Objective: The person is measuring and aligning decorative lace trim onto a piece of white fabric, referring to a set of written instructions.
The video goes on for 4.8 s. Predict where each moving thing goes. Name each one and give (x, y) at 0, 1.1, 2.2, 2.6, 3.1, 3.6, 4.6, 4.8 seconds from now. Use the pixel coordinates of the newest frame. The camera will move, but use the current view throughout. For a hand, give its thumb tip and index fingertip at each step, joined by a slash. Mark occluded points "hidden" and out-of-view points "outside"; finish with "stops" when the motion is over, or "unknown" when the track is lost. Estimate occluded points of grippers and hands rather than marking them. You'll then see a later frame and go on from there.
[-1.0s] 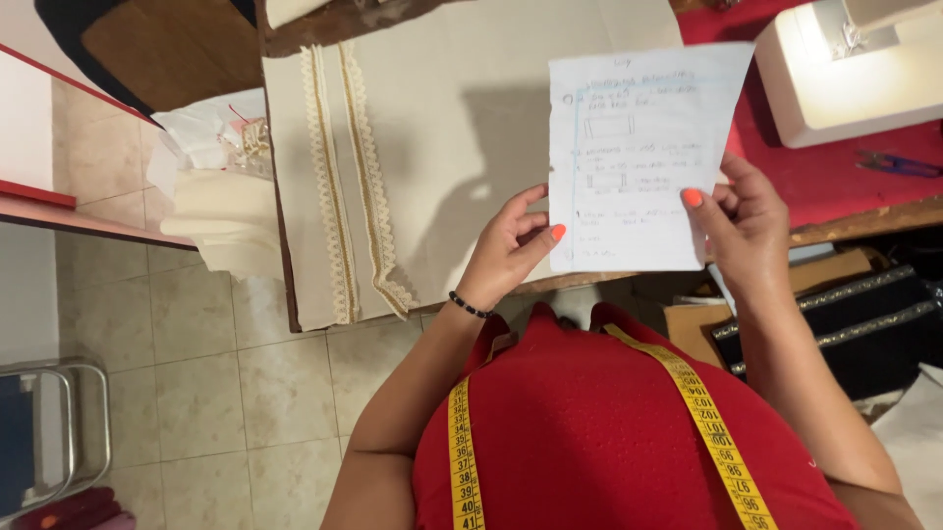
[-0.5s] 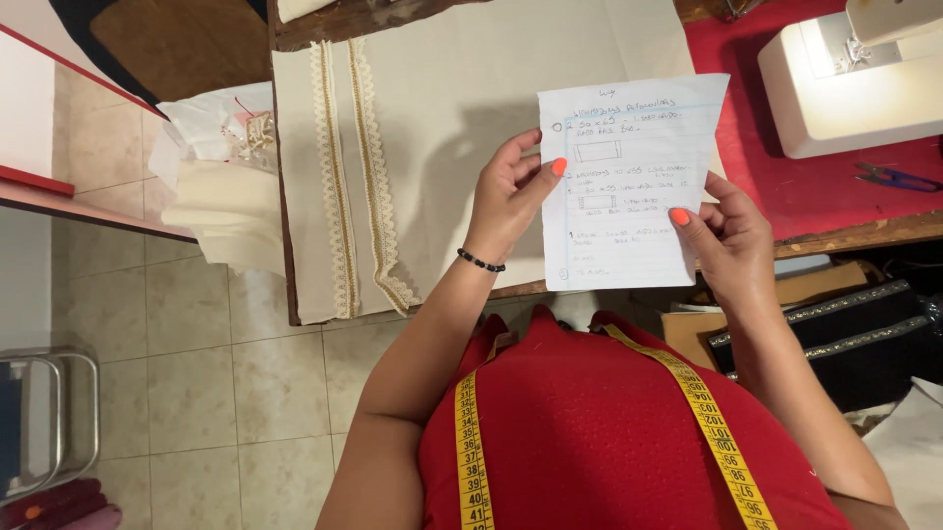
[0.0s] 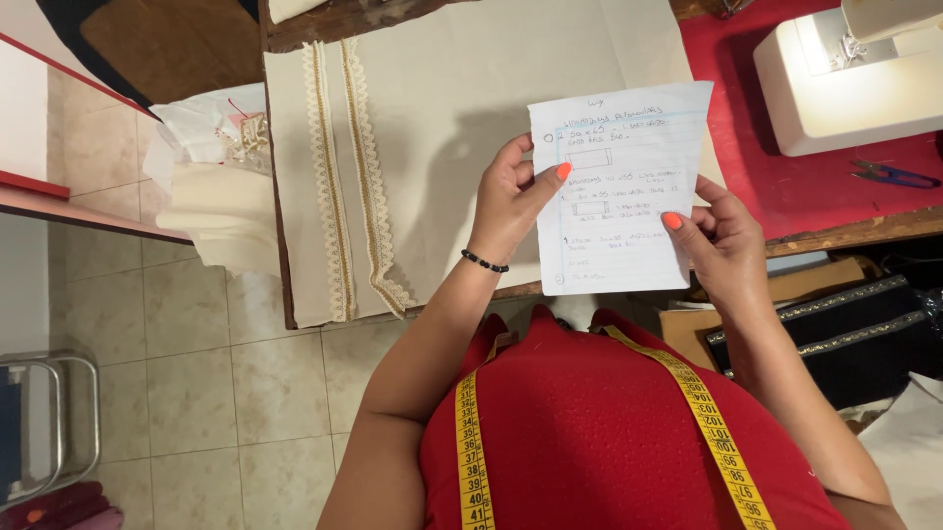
handwritten instruction sheet: (616, 188) (617, 186) (617, 183) (617, 180) (611, 182) (454, 127) outside outside
left hand: (564, 169)/(552, 138) (572, 162)/(556, 133) (572, 159)/(557, 131) (572, 158)/(557, 130) (556, 188)/(541, 159) (401, 171)/(397, 157) (289, 19)/outside (291, 36)/(279, 13)
right hand: (671, 219)/(686, 176) (667, 211)/(688, 173) (666, 207)/(687, 171) (667, 205)/(688, 170) (655, 205)/(675, 167) (563, 184)/(577, 154) (546, 218)/(557, 187) (551, 218)/(563, 187)

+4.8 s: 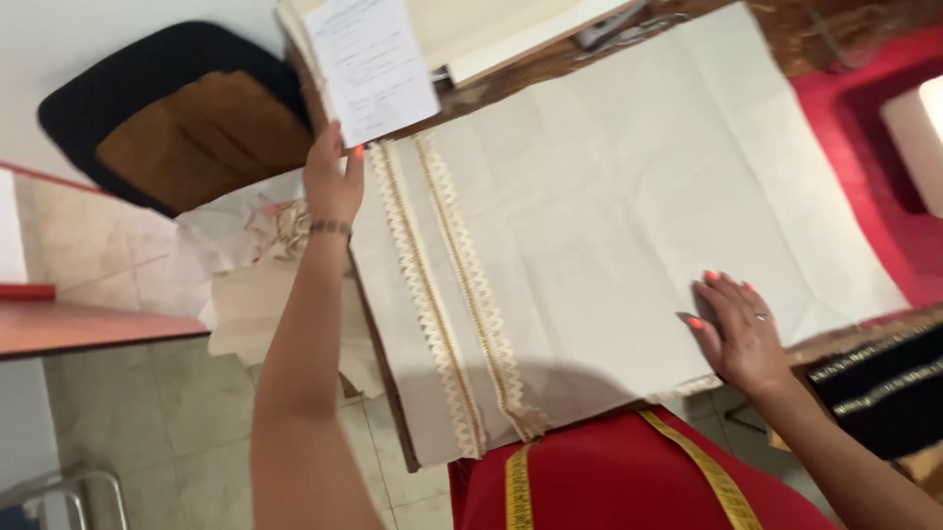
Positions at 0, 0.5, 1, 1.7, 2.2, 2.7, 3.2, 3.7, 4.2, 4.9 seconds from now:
cream and gold lace strip: (471, 283) (471, 283) (471, 283) (463, 267) (652, 257) (779, 183) (746, 175) (765, 198) stops
left hand: (356, 147)/(337, 122) (510, 390)/(492, 366) (523, 401)/(499, 385) (522, 398)/(503, 387) (576, 410)/(568, 409) (833, 366)/(794, 343) (854, 339)/(806, 333) (769, 381)/(756, 364) (728, 389)/(722, 370) (571, 434)/(567, 413)
right hand: (691, 318)/(697, 283) (689, 318)/(698, 287) (504, 209)/(508, 195) (411, 144)/(424, 142) (701, 185)/(721, 127) unknown

